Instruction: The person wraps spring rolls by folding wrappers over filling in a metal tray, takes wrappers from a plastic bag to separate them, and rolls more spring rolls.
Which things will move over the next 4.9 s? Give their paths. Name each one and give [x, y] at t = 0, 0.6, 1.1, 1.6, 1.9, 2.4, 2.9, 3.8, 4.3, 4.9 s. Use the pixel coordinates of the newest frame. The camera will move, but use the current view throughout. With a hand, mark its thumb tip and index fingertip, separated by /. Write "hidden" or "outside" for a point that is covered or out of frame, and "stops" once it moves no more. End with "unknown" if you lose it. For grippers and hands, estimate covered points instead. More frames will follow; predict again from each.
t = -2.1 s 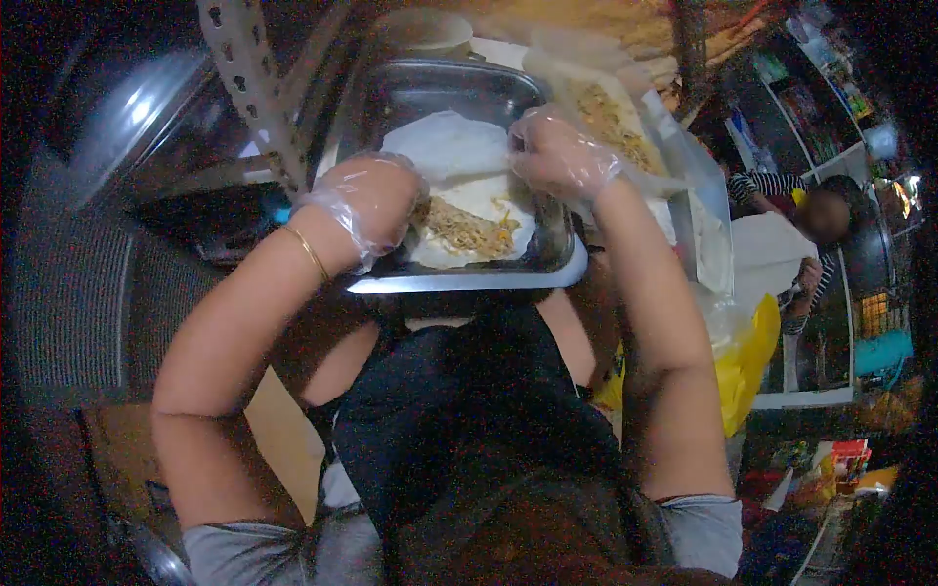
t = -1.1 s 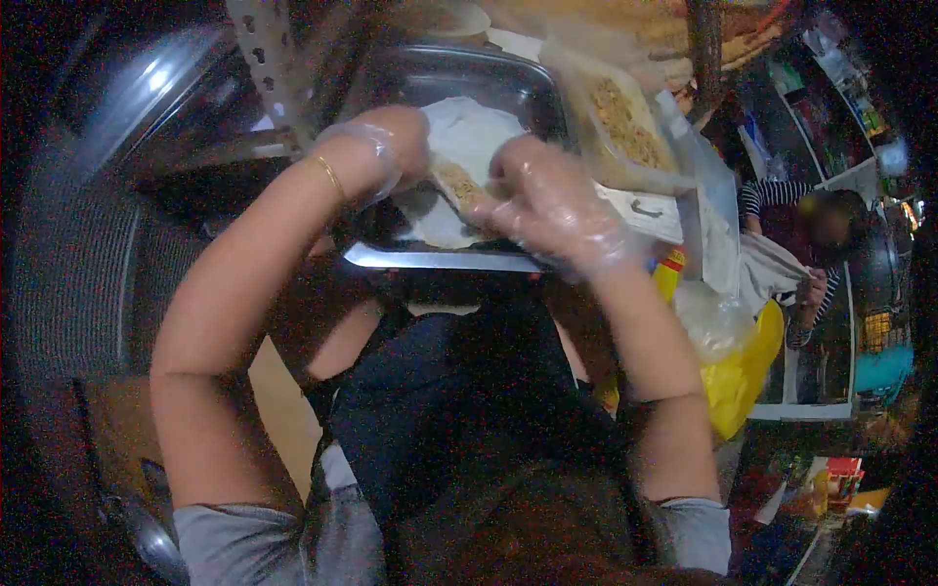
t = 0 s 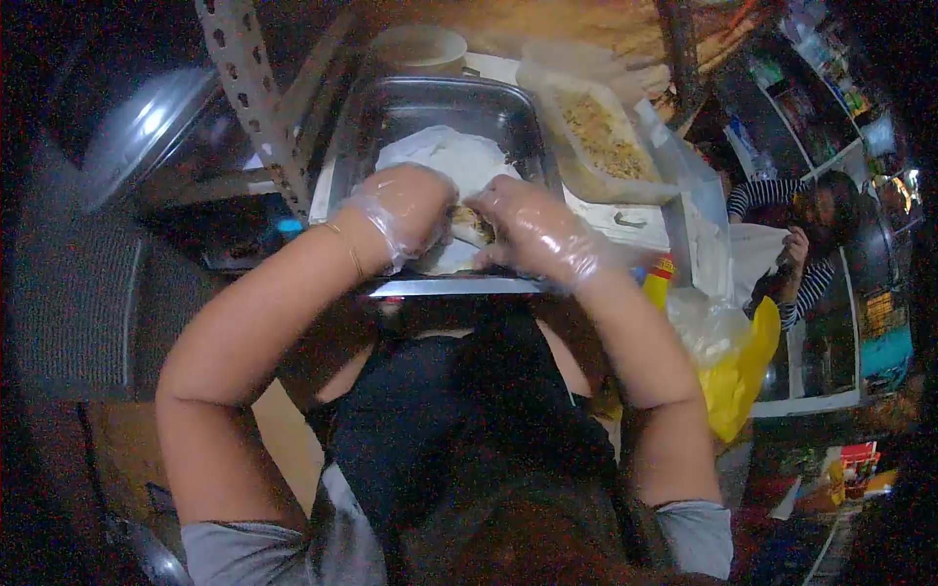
spring roll (white wrapper with filling): [463, 212] [451, 203] [452, 206] [474, 195] [467, 189] [462, 193] [460, 189] [473, 184] [460, 183] [432, 179]
left hand: [433, 223]/[430, 215] [434, 218]/[423, 201] [431, 205]/[428, 183] [440, 215]/[436, 209] [440, 212]/[441, 203] [438, 194]/[443, 179] [438, 191]/[444, 179] [439, 183]/[467, 176] [452, 172]/[453, 163] [389, 174]/[381, 164]
right hand: [489, 259]/[478, 208] [479, 215]/[473, 204] [470, 206]/[471, 197] [483, 193]/[479, 173] [479, 225]/[474, 197] [476, 195]/[473, 182] [475, 203]/[475, 183] [524, 179]/[513, 170] [474, 174]/[477, 160] [464, 194]/[461, 177]

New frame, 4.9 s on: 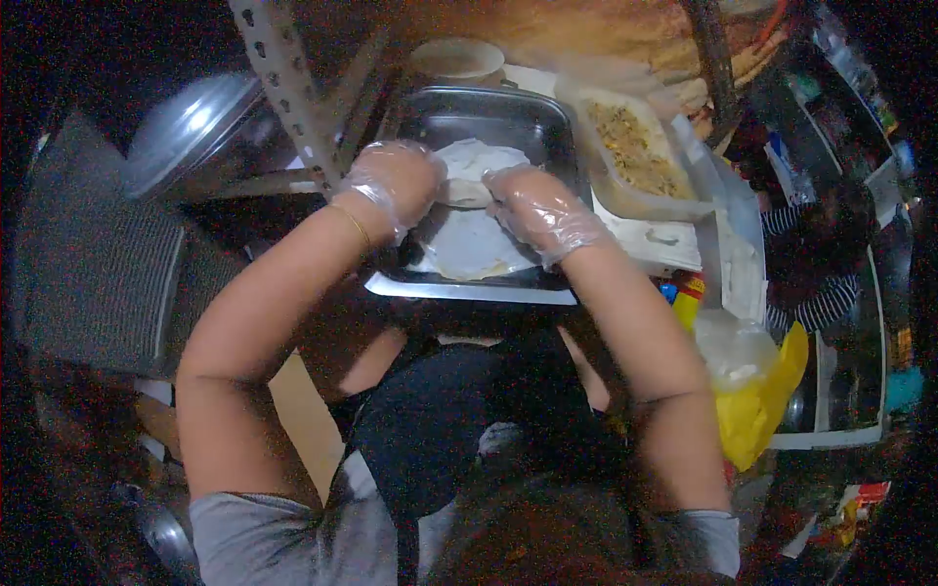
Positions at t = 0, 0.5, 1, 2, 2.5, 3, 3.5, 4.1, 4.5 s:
spring roll (white wrapper with filling): [466, 190] [473, 184] [480, 200] [479, 190] [478, 192] [492, 198] [490, 195] [484, 187] [488, 187]
left hand: [423, 185]/[415, 174] [443, 173]/[445, 161] [449, 207]/[462, 191] [467, 161]/[447, 135] [425, 175]/[442, 164] [459, 206]/[473, 190] [460, 196]/[466, 183] [462, 183]/[458, 173] [445, 196]/[450, 191]
right hand: [498, 207]/[496, 190] [509, 203]/[505, 193] [507, 215]/[498, 202] [498, 207]/[490, 187] [508, 209]/[497, 192] [512, 218]/[508, 159] [513, 216]/[514, 182] stops

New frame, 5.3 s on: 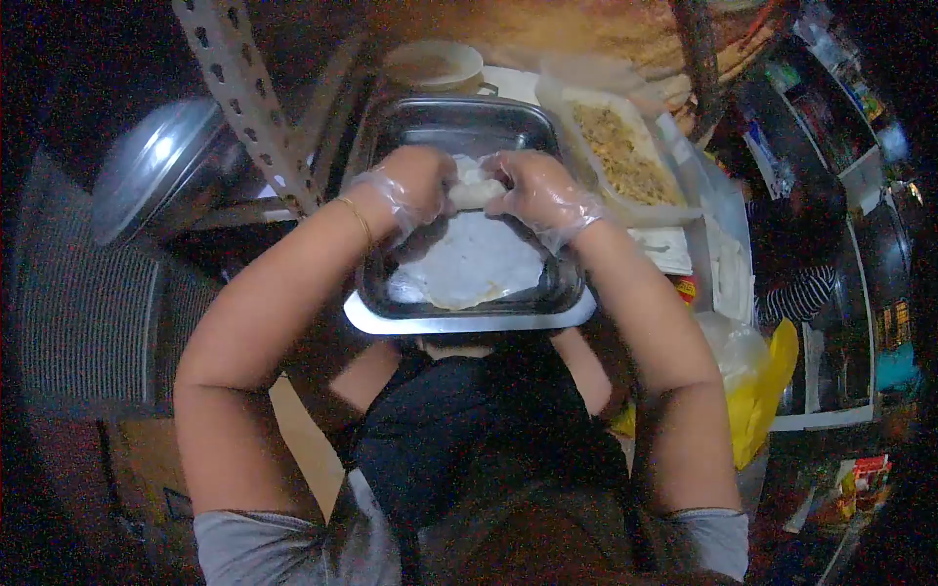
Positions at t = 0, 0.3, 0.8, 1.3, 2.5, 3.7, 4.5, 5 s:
spring roll (white wrapper with filling): [472, 190] [470, 185] [481, 189] [460, 181] [461, 174] [470, 184] [486, 170] [491, 141]
left hand: [441, 204]/[445, 182] [441, 199]/[438, 177] [443, 194]/[452, 187] [439, 149]/[445, 129] [413, 173]/[407, 170] [445, 181]/[452, 162] [449, 167]/[456, 164] [467, 154]/[460, 138]
right hand: [493, 208]/[491, 172] [493, 198]/[495, 178] [493, 201]/[496, 173] [488, 201]/[491, 177] [490, 187]/[487, 160] [484, 191]/[483, 173] [487, 164]/[485, 152] [525, 127]/[525, 108]

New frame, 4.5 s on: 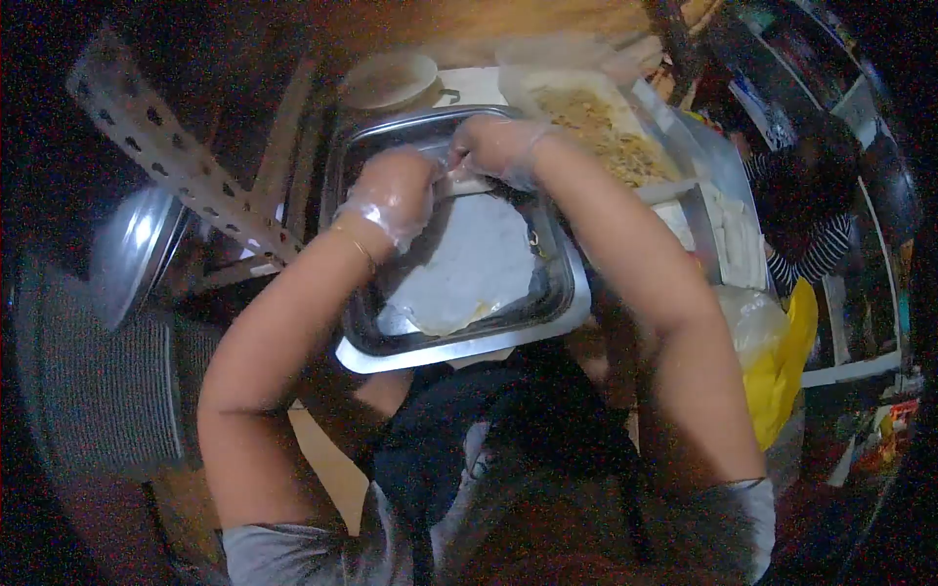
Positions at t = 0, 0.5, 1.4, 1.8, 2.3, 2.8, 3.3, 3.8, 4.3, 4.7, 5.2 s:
spring roll (white wrapper with filling): [459, 182] [455, 153] [482, 231] [515, 251] [532, 292] [516, 306] [503, 315] [501, 322] [592, 239] [750, 181] [726, 215]
left hand: [419, 189]/[426, 183] [433, 171]/[425, 155] [478, 262]/[476, 222] [501, 298]/[503, 247] [515, 343]/[526, 285] [483, 347]/[508, 306] [487, 342]/[507, 305] [530, 347]/[541, 315] [599, 320]/[556, 168] [338, 233]/[314, 165] [325, 271]/[300, 212]
right hand: [459, 175]/[456, 163] [485, 132]/[483, 110] [503, 266]/[492, 201] [534, 289]/[544, 208] [625, 307]/[604, 300] [591, 340]/[593, 317] [581, 343]/[588, 324] [550, 359]/[549, 274] [647, 287]/[629, 249] [749, 206]/[754, 227] [718, 230]/[726, 233]

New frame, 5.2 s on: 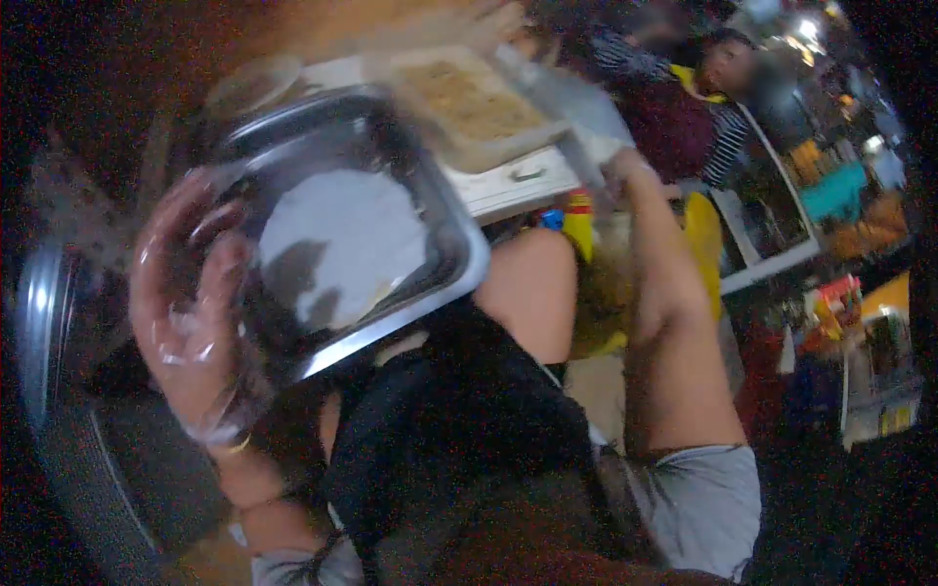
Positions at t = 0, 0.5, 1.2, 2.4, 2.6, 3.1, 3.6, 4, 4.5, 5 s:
spring roll (white wrapper with filling): [604, 154] [632, 189] stops
clear plastic bag of wrappers: [673, 234] [673, 234] [659, 241] [650, 236] [648, 237] [662, 238] [672, 248] [660, 244] stops
left hand: [229, 237]/[198, 189] [227, 215]/[214, 180] [243, 218]/[240, 171] [267, 220]/[260, 167] [258, 225]/[251, 174] [259, 233]/[252, 185] [271, 221]/[272, 173] [250, 227]/[244, 180] stops
right hand: [598, 165]/[607, 166] [680, 153]/[682, 154] [650, 244]/[647, 237] [646, 234]/[651, 226] [641, 235]/[648, 227] [672, 249]/[678, 233] [684, 265]/[682, 257] [670, 252]/[667, 243] [668, 256]/[669, 244] [681, 257]/[686, 239]

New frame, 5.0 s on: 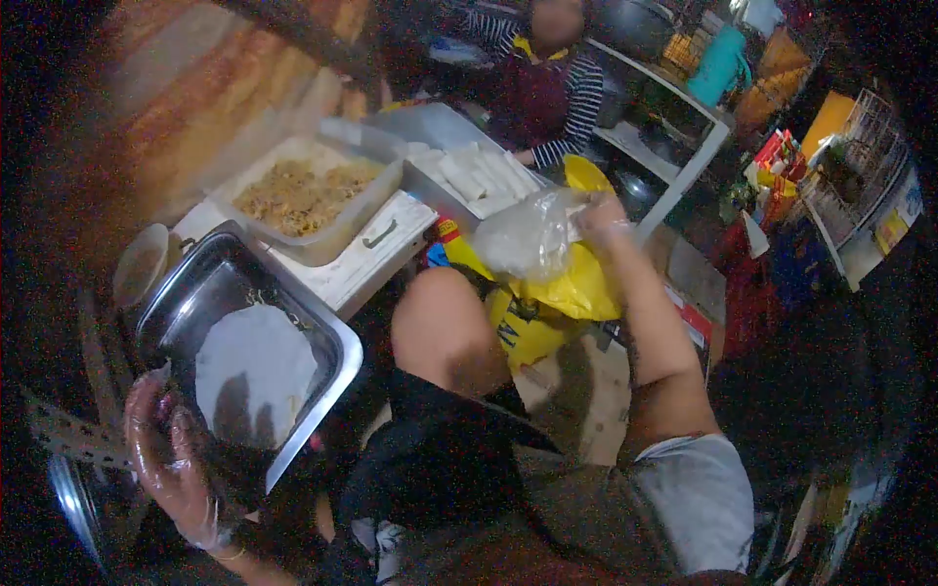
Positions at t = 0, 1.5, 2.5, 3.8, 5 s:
clear plastic bag of wrappers: [528, 234] [543, 235] [614, 264] [574, 225] [572, 222]
plain white round wrapper: hidden [554, 230] [617, 270] [598, 227] [582, 250]
left hand: [172, 417]/[150, 384] [378, 350]/[368, 308] [614, 319]/[609, 313] [615, 257]/[602, 241] [589, 248]/[584, 257]
right hand: [578, 221]/[577, 200] [574, 264]/[568, 242] [636, 326]/[651, 308] [576, 284]/[595, 257] [596, 258]/[594, 263]

